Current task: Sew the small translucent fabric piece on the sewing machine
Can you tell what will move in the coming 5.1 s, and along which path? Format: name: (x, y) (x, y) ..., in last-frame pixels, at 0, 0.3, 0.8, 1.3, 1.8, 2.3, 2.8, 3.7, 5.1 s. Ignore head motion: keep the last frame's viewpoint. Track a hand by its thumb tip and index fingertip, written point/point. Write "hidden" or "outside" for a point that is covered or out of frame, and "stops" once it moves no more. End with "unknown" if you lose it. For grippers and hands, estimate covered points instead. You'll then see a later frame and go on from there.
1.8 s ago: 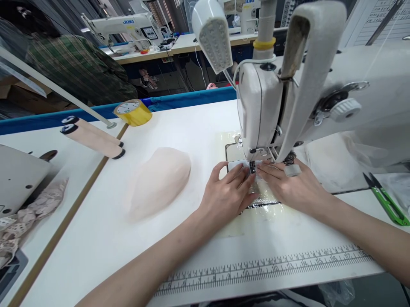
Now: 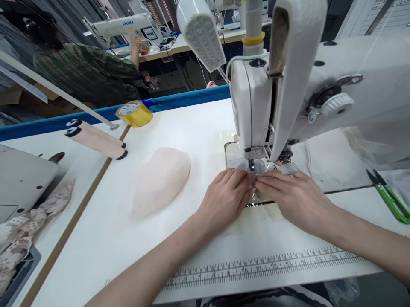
left hand: (253, 189)/(256, 178) (258, 196)/(256, 179) (262, 198)/(256, 178) (258, 196)/(256, 178) (249, 191)/(252, 176) (250, 173)/(252, 172) (249, 171)/(251, 174) (250, 195)/(257, 184) (251, 192)/(254, 181)
right hand: (277, 186)/(258, 185) (278, 182)/(260, 177) (280, 182)/(258, 171) (277, 180)/(258, 169) (265, 176)/(260, 179) (260, 170)/(259, 168) (261, 170)/(261, 171) (264, 190)/(260, 188) (275, 176)/(258, 175)

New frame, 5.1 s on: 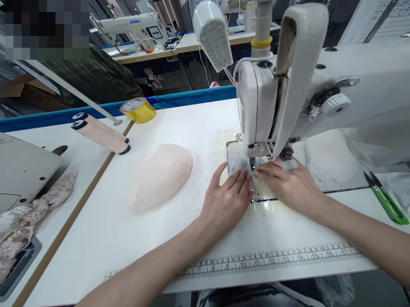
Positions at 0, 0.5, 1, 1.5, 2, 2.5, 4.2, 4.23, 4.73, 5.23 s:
small translucent fabric piece: (247, 169) (249, 171) (226, 215) (146, 230) (153, 177) (135, 181) (260, 277) (262, 277) (297, 244) (281, 242)
green thread snips: (386, 200) (386, 200) (386, 200) (386, 200) (386, 200) (386, 200) (386, 200) (386, 200) (390, 194) (393, 189)
left hand: (251, 190)/(255, 178) (243, 176)/(244, 165) (220, 201)/(222, 215) (136, 206)/(143, 202) (154, 151)/(159, 151) (116, 151)/(129, 148) (263, 265)/(253, 248) (267, 263)/(255, 247) (285, 213)/(280, 216) (275, 211)/(275, 221)
right hand: (276, 175)/(258, 173) (277, 173)/(260, 169) (243, 236)/(224, 200) (167, 213)/(176, 215) (173, 160)/(171, 158) (166, 181)/(165, 165) (280, 244)/(273, 213) (280, 243)/(272, 214) (366, 191)/(348, 184) (400, 201)/(388, 183)

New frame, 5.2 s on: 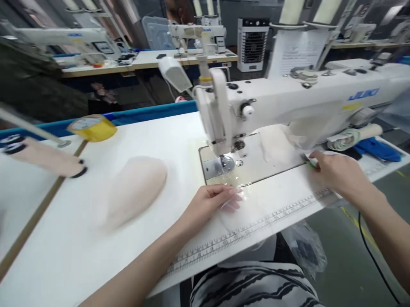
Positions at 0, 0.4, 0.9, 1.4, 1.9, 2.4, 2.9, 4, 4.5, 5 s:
small translucent fabric piece: (245, 211) (234, 210) (235, 209) (234, 210) (234, 210) (233, 213) (235, 214) (246, 220) (250, 216) (243, 228)
green thread snips: (312, 162) (310, 165) (256, 195) (252, 195) (252, 195) (253, 198) (255, 193) (247, 198) (273, 189) (329, 158)
left hand: (237, 190)/(240, 199) (234, 193)/(236, 200) (233, 192)/(236, 193) (234, 192)/(236, 198) (234, 191)/(234, 202) (235, 194)/(235, 203) (235, 193)/(235, 202) (244, 205)/(237, 211) (244, 207)/(241, 206) (242, 211)/(240, 208)
right hand: (315, 168)/(309, 159) (313, 177)/(309, 166) (254, 199)/(244, 188) (248, 200)/(243, 190) (249, 200)/(244, 190) (251, 203)/(247, 195) (243, 195)/(243, 195) (255, 186)/(248, 192) (256, 199)/(258, 206) (294, 162)/(296, 164)

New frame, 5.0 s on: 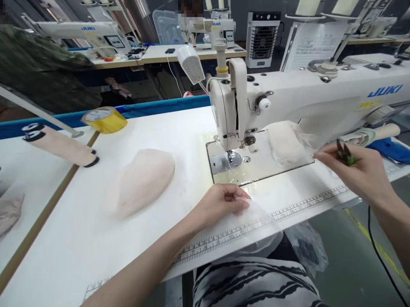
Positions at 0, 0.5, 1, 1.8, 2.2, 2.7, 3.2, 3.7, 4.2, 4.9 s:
small translucent fabric piece: (251, 222) (246, 210) (246, 210) (250, 208) (253, 209) (258, 213) (261, 212) (257, 216) stops
green thread snips: (345, 154) (263, 190) (261, 193) (279, 176) (293, 178) (317, 180) (349, 182) (285, 188) (282, 183) (278, 196)
left hand: (250, 205)/(247, 202) (251, 204)/(245, 194) (249, 196)/(243, 194) (248, 195)/(244, 193) (244, 197)/(248, 205) (246, 201)/(253, 212) (247, 199)/(255, 209) (252, 201)/(252, 195) (253, 202)/(252, 208) (252, 198)/(253, 201)
right hand: (307, 158)/(308, 160) (250, 193)/(252, 200) (249, 196)/(250, 201) (262, 179)/(264, 185) (271, 183)/(272, 187) unknown

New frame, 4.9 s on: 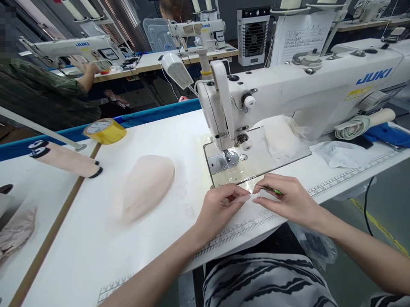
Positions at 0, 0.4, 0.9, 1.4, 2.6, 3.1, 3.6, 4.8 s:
small translucent fabric piece: (253, 210) (253, 210) (252, 208) (254, 213) (254, 206) (253, 203) (249, 207) (252, 200)
green thread snips: (272, 191) (272, 196) (270, 194) (272, 198) (365, 204) (318, 154) (318, 161) (318, 161)
left hand: (249, 195)/(251, 198) (248, 196)/(250, 197) (247, 197)/(250, 193) (247, 201)/(250, 205) (244, 192)/(247, 190) (244, 189)/(245, 190) (239, 190)/(242, 191) (245, 194)/(243, 201)
right hand: (256, 198)/(255, 195) (259, 197)/(254, 198) (255, 198)/(254, 197) (258, 202)/(258, 204) (351, 208)/(343, 209) (315, 158)/(315, 148) (256, 194)/(248, 182) (246, 182)/(251, 189)

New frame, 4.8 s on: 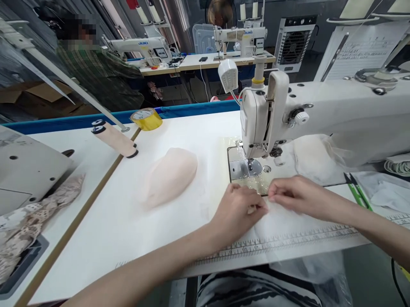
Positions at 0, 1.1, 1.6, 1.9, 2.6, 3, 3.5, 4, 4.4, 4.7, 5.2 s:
small translucent fabric piece: (275, 220) (256, 183) (258, 182) (256, 180) (253, 178) (253, 177) (253, 175) (252, 175) stops
left hand: (268, 210)/(264, 217) (254, 194)/(259, 186) (255, 192)/(258, 182) (254, 193)/(258, 181) (255, 191)/(256, 177) stops
right hand: (272, 198)/(276, 207) (256, 177)/(251, 167) (268, 173)/(264, 170) (263, 176)/(262, 170) (259, 178)/(257, 168) stops

